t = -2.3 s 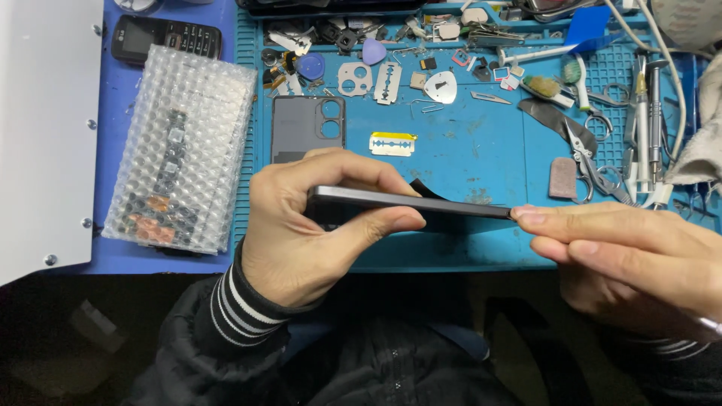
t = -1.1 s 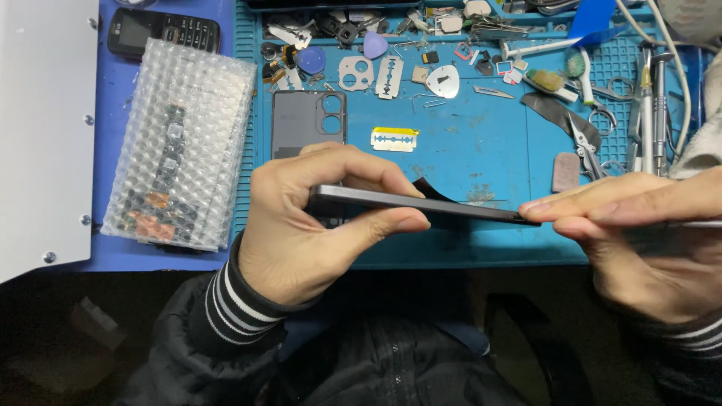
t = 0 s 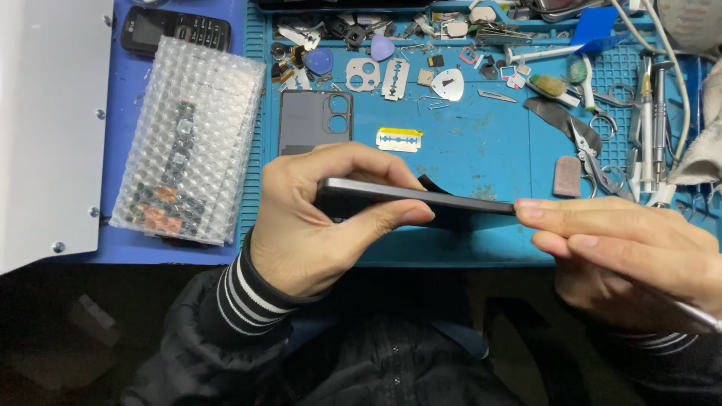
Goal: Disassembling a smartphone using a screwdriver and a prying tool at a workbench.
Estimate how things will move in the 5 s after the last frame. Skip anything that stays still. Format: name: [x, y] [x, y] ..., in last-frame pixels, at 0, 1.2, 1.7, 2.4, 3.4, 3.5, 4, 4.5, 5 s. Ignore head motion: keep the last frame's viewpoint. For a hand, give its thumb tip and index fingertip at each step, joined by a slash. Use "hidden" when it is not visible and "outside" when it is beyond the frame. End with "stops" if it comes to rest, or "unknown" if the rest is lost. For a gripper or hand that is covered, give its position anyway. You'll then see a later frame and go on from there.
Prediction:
smartphone without back cover: [420, 197] [435, 305] [442, 306] [430, 195] [427, 198] [427, 197] [429, 197] [429, 211] [436, 207]
metal prying tool: [637, 284] [548, 396] [561, 391] [653, 212] [670, 236] [670, 244] [669, 243] [671, 254] [666, 261]
left hand: [427, 219]/[411, 194] [449, 346]/[435, 364] [450, 361]/[439, 357] [454, 210]/[411, 185] [440, 213]/[399, 183] [439, 212]/[399, 184] [441, 214]/[400, 186] [445, 226]/[407, 194] [455, 227]/[410, 204]
right hand: [591, 248]/[543, 233] [507, 352]/[521, 356] [519, 368]/[540, 368] [554, 225]/[600, 185] [584, 232]/[603, 215] [583, 231]/[607, 214] [579, 226]/[604, 209] [577, 233]/[597, 239] [572, 240]/[595, 240]

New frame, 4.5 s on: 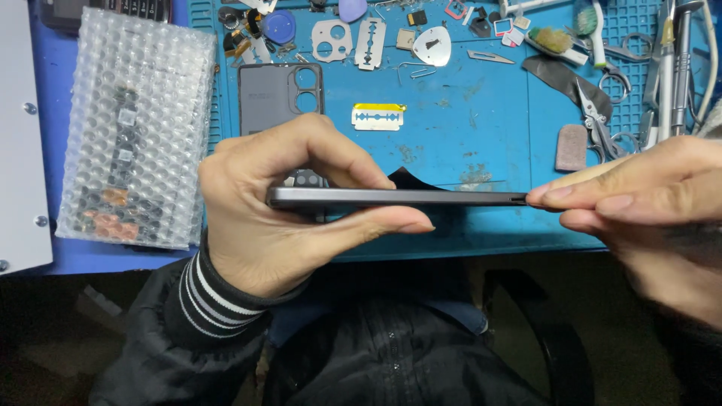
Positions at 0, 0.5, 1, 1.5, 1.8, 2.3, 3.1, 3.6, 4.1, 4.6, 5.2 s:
smartphone without back cover: [406, 197] [412, 194] [413, 190] [411, 195] [410, 193] [416, 203] [411, 200] [409, 196] [408, 203] [407, 213] [401, 221]
metal prying tool: [683, 235] [677, 244] [658, 301] [648, 311] [642, 317] [644, 263] [652, 251] [628, 302] [645, 259] [692, 231] [674, 267]
left hand: [420, 220]/[371, 187] [430, 223]/[373, 200] [427, 220]/[365, 198] [428, 229]/[369, 207] [428, 226]/[365, 203] [439, 232]/[382, 214] [428, 231]/[368, 210] [426, 232]/[362, 213] [426, 238]/[371, 217] [406, 240]/[358, 212] [407, 245]/[358, 211]
right hand: [575, 212]/[598, 219] [569, 221]/[595, 221] [565, 261]/[570, 231] [562, 224]/[588, 225] [576, 270]/[552, 230] [554, 228]/[567, 222] [550, 213]/[584, 212] [544, 271]/[547, 226] [543, 228]/[584, 214] [606, 219]/[665, 202] [571, 258]/[620, 235]

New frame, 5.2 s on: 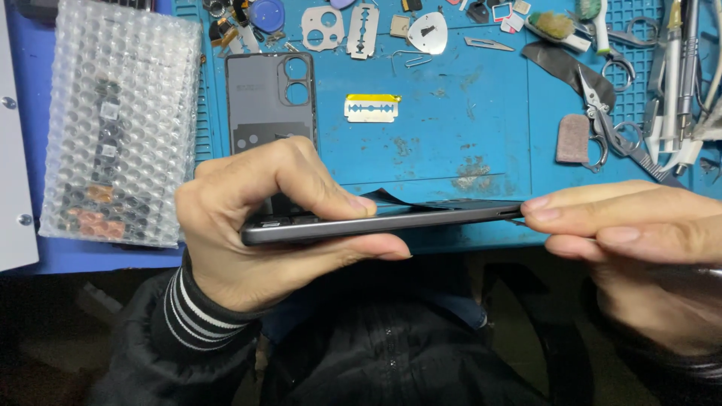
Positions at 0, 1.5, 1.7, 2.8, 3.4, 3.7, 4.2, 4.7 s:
smartphone without back cover: [389, 222] [394, 209] [399, 210] [403, 208] [395, 224] [380, 233] [431, 334] [458, 339]
metal prying tool: [677, 267] hidden [641, 299] [620, 318] [709, 182] [680, 227] [639, 290] [643, 334]
left hand: [395, 249]/[340, 217] [405, 240]/[338, 225] [405, 243]/[338, 228] [410, 247]/[343, 234] [398, 250]/[343, 224] [384, 264]/[329, 233] outside [437, 382]/outside
right hand: [568, 257]/[621, 234] [586, 255]/[556, 235] [598, 243]/[547, 212] [574, 285]/[545, 245] [646, 179]/[688, 155] [701, 168]/[662, 152] [616, 297]/[582, 249] [591, 282]/[588, 280]

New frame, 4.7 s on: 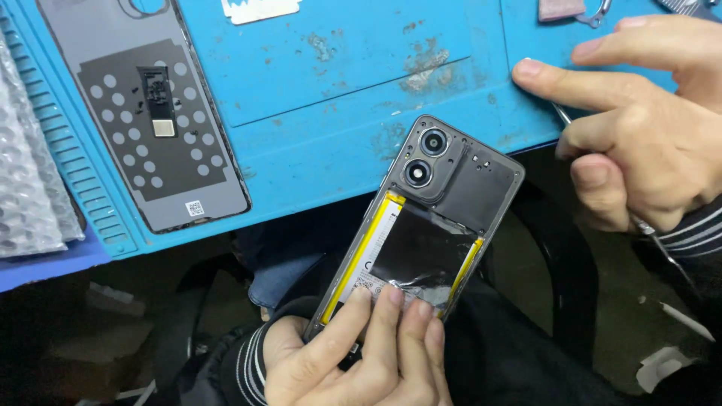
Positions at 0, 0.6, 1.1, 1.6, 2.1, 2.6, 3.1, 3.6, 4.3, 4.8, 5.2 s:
smartphone without back cover: [415, 250] [415, 260] [301, 194] [263, 130] [263, 129] [271, 131] [298, 147] [316, 155] [323, 159] [309, 144] [319, 139]
metal prying tool: [626, 203] [642, 201] [716, 114] outside [681, 16] [665, 57] [652, 71] [644, 87] [635, 107] [609, 143] [598, 157]
left hand: [396, 300]/[432, 329] [427, 312]/[432, 328] [324, 231]/[224, 227] [279, 179]/[178, 152] [288, 179]/[173, 156] [295, 176]/[186, 145] [301, 176]/[182, 151] [305, 182]/[192, 156] [304, 178]/[196, 166] [300, 172]/[183, 173] [303, 175]/[167, 190]
right hand: [566, 153]/[563, 153] [593, 163]/[555, 112] [635, 84]/[639, 84] [656, 92]/[625, 83] [656, 11]/outside [592, 72]/[656, 13] [566, 91]/[622, 49] [568, 97]/[566, 84] [581, 87]/[538, 96] [542, 137]/[587, 120] [562, 171]/[532, 139]

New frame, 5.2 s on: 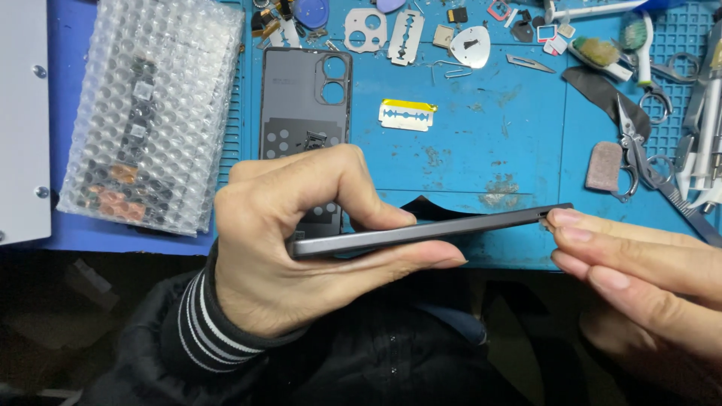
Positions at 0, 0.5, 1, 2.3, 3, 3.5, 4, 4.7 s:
smartphone without back cover: [434, 230] [436, 238] [435, 240] [424, 226] [456, 216] [452, 227] [476, 251] [472, 283]
metal prying tool: [632, 304] [669, 262] [669, 283] hidden [680, 327] [716, 351] outside outside
left hand: [448, 257]/[376, 244] [459, 269]/[380, 254] [459, 265]/[378, 251] [448, 257]/[375, 241] [446, 260]/[443, 213] [485, 243]/[428, 227] [482, 260]/[425, 236] [489, 296]/[438, 293]
right hand: [601, 307]/[582, 276] [607, 249]/[640, 243] [611, 258]/[628, 248] [562, 279]/[581, 260] [570, 255]/[598, 257] [573, 273]/[614, 265] [623, 294]/[676, 289] [695, 270]/[686, 239]

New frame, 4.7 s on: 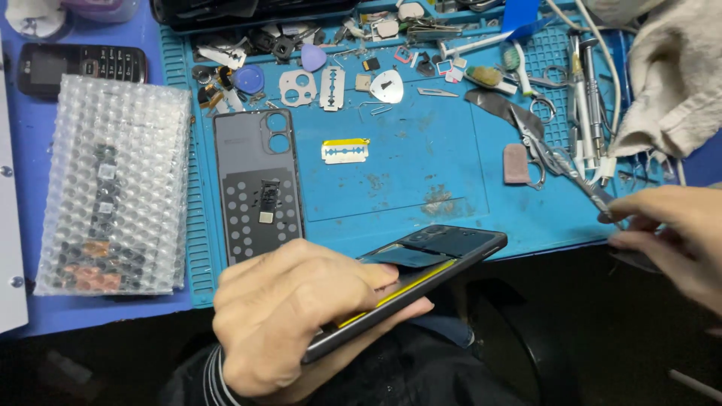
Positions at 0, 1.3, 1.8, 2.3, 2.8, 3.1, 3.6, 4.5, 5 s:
smartphone without back cover: [408, 282] [416, 265] [417, 250] [399, 245] [391, 244] [389, 257] [407, 274] [401, 254] [401, 258]
metal prying tool: [666, 231] hidden [580, 105] stops
light purple plastic pick: [312, 58] hidden [519, 128] [547, 177] [523, 218] [501, 252] [504, 252] [494, 234] [497, 235]
left hand: [426, 291]/[380, 294] [424, 273]/[380, 274] [427, 265]/[373, 252] [406, 262]/[352, 248] [400, 259]/[344, 242] [406, 268]/[355, 254] [429, 274]/[380, 268] [423, 267]/[362, 258] [418, 265]/[350, 277]
right hand: [619, 241]/[605, 216] [351, 35]/[353, 15] [528, 152]/[529, 119] [541, 197]/[579, 174] [525, 233]/[554, 208] [507, 270]/[524, 252] [511, 274]/[528, 250] [499, 240]/[502, 228] [498, 240]/[510, 230]

